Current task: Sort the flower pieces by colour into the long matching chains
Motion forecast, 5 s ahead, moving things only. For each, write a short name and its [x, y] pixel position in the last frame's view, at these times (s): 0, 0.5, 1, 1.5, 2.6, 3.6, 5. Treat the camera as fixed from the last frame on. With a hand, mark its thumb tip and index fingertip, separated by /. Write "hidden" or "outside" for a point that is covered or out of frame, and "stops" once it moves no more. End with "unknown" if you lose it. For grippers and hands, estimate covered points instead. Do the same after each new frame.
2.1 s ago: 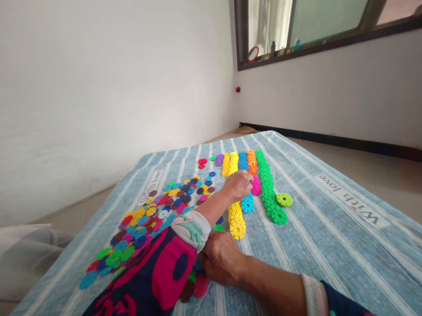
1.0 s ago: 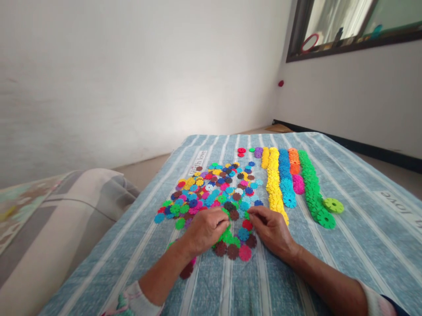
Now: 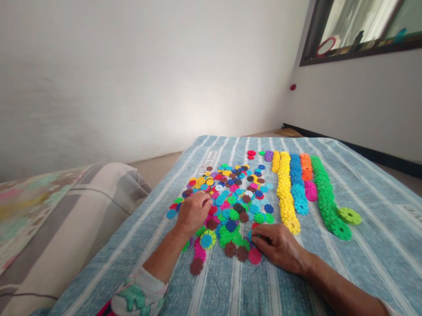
left hand: [209, 201]/[211, 205] [218, 208]/[220, 209] [233, 222]/[232, 224] [219, 214]/[219, 217] [204, 211]/[202, 214] [204, 213]/[205, 216] [207, 205]/[208, 208]
right hand: [255, 238]/[258, 249] [254, 237]/[261, 248] [254, 236]/[260, 248] [254, 237]/[259, 248] [254, 238]/[260, 249] [254, 238]/[257, 248] [206, 252]/[205, 232]

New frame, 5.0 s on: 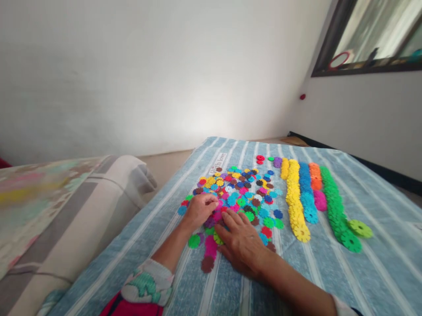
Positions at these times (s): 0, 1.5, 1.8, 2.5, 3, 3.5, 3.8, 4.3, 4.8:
lime green flower piece: [218, 238] [361, 218] [360, 226] stops
right hand: [216, 249]/[215, 230] [354, 220]/[352, 215] [352, 218]/[352, 211] [234, 245]/[240, 254] [210, 251]/[211, 248] [214, 246]/[219, 251] [218, 250]/[221, 256] [219, 256]/[218, 263] [213, 259]/[212, 262]

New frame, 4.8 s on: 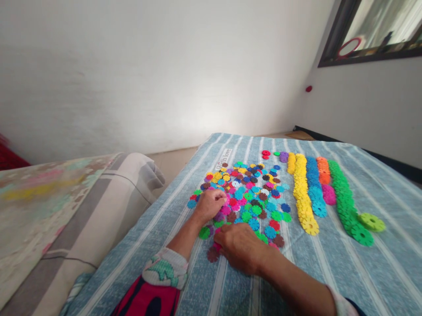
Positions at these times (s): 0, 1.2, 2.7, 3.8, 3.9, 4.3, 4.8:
small bunch of magenta flower pieces: [218, 245] [239, 198] [326, 191] [329, 199] stops
left hand: [224, 200]/[227, 201] [236, 197]/[237, 197] [241, 202]/[239, 204] [232, 197]/[233, 199] [231, 197]/[232, 199] [224, 195]/[225, 198] [216, 194]/[217, 197]
right hand: [222, 248]/[222, 251] [242, 200]/[240, 198] [331, 195]/[326, 195] [266, 214]/[267, 222] [252, 222]/[254, 229] [228, 231]/[230, 235] [227, 234]/[229, 236]

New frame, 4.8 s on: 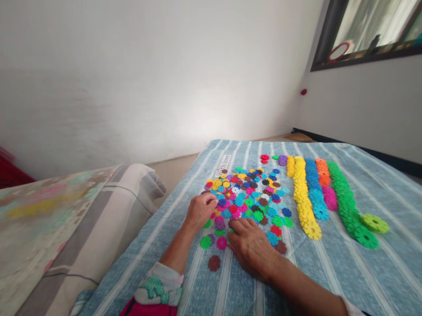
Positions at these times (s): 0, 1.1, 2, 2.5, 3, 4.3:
small bunch of magenta flower pieces: [218, 213] [211, 214] [217, 220] [218, 221] [221, 225] hidden
left hand: [217, 201]/[218, 204] [209, 218]/[212, 214] [216, 225]/[218, 222] [218, 227]/[218, 224] [220, 228]/[218, 225] unknown
right hand: [229, 242]/[231, 245] [218, 246]/[218, 244] [230, 237]/[229, 242] stops

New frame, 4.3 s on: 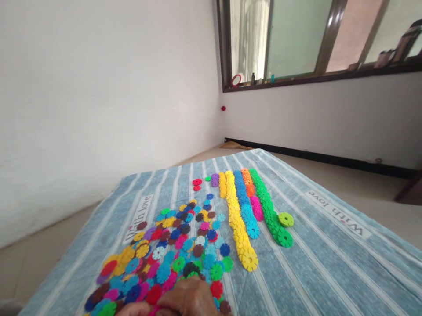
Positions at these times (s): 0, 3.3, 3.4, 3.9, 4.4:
small bunch of magenta flower pieces: hidden [258, 222] [259, 223] [265, 230] [265, 230]

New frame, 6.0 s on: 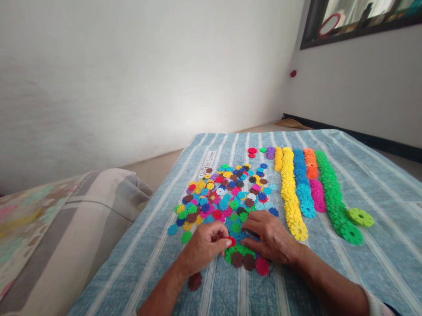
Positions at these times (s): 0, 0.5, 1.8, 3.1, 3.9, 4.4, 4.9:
red flower piece: [231, 241] [233, 245] [227, 226] [239, 227] [237, 222] stops
pinkish-red flower piece: [262, 265] [262, 265] [262, 265] [253, 233] [242, 223] stops
red flower piece: [260, 229] [260, 229] [260, 229] [260, 229] [260, 229] [260, 232] [255, 237]
left hand: [230, 241]/[225, 244] [232, 245]/[229, 248] [228, 226]/[223, 230] [242, 229]/[237, 230] [241, 224]/[236, 225] stops
right hand: [241, 240]/[245, 236] [243, 232]/[245, 236] [236, 234]/[239, 240] [253, 230]/[253, 243] [262, 211]/[264, 222] [266, 234]/[264, 235] [263, 236]/[260, 236]

